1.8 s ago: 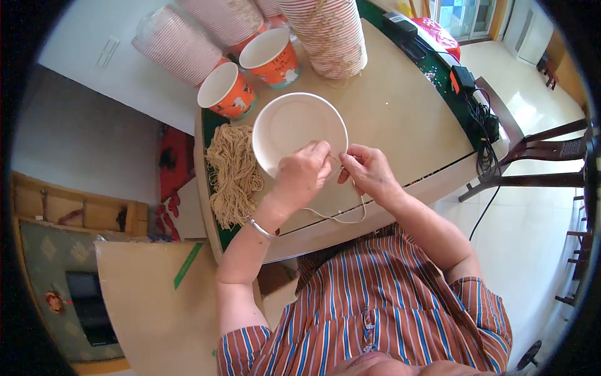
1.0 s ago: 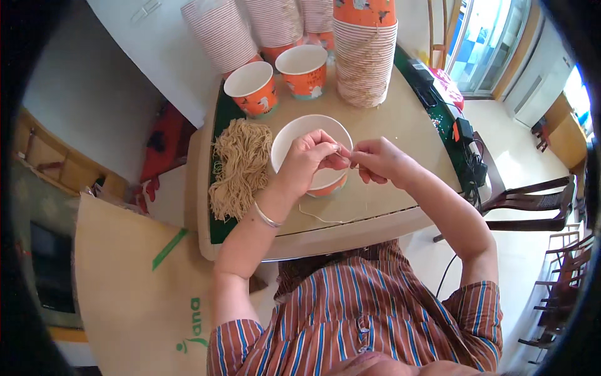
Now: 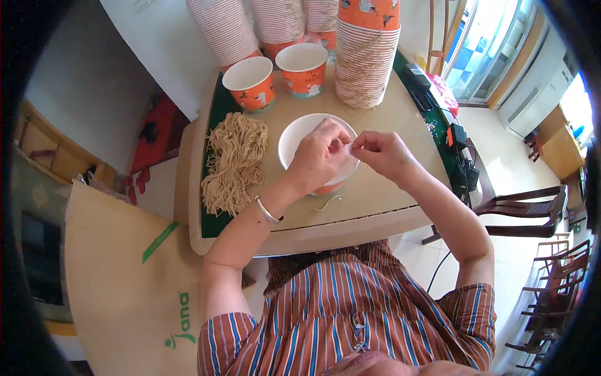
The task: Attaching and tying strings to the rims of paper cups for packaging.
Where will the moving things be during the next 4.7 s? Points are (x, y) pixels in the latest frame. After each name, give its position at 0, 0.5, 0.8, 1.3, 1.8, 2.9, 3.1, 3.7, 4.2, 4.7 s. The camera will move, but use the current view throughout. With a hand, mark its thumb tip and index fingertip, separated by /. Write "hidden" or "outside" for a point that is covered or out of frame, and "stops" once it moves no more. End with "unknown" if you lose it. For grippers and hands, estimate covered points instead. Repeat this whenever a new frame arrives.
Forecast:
piece of beige string: (333, 197) (335, 198) (337, 198) (365, 153) (367, 159) (372, 190) stops
left hand: (347, 148)/(348, 142) (360, 162)/(361, 159) (362, 168)/(360, 167) (365, 165)/(362, 166) (364, 168)/(362, 167) (363, 170)/(359, 167) (363, 171)/(360, 167) (362, 172)/(359, 168) (359, 170)/(358, 168) (359, 178)/(358, 168)
right hand: (354, 151)/(352, 150) (361, 146)/(359, 149) (367, 147)/(363, 149) (378, 179)/(382, 173) (375, 159)/(370, 155) (368, 166)/(370, 175) stops

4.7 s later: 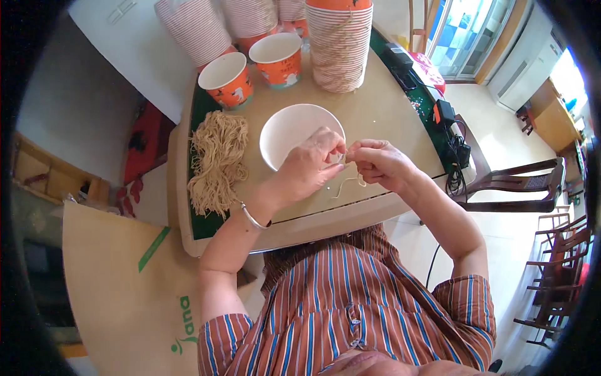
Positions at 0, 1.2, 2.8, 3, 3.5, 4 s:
left hand: (341, 165)/(338, 154) (338, 155)/(334, 154) stops
right hand: (350, 154)/(351, 160) (344, 159)/(345, 158) (344, 157)/(347, 153) (343, 155)/(346, 151) (340, 156)/(341, 152) (340, 154)/(340, 152)

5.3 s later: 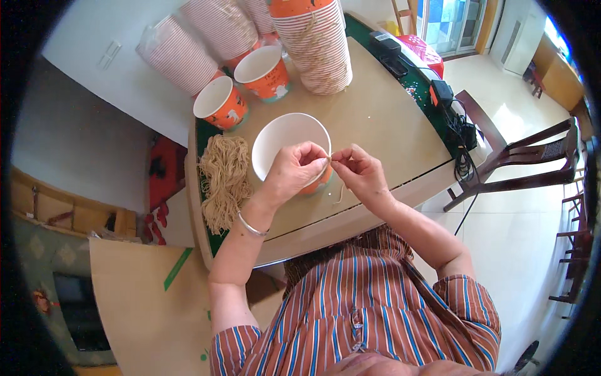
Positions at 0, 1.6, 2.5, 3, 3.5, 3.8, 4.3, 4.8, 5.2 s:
right hand: (334, 163)/(333, 159) (332, 161)/(333, 160) (334, 164)/(336, 158) (336, 164)/(341, 160) (336, 160)/(338, 161) (338, 160)/(340, 163) (338, 160)/(341, 165) (343, 166)/(345, 168) (348, 169)/(350, 164)

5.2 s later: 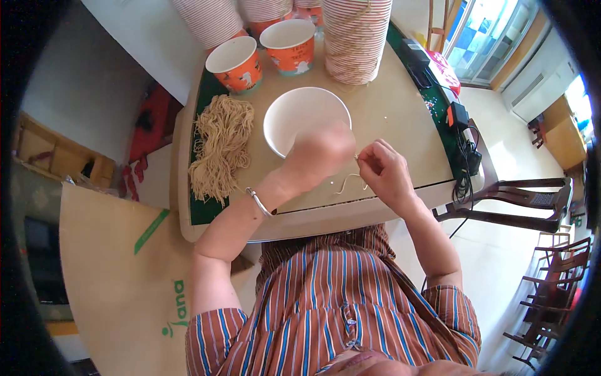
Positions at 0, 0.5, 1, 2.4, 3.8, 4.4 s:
piece of beige string: (358, 174) (361, 175) (361, 172) (352, 158) stops
right hand: (360, 163)/(363, 158) (362, 163)/(363, 161) (365, 166)/(370, 164) (350, 154)/(348, 155) (354, 158)/(353, 161) (356, 162)/(355, 165)

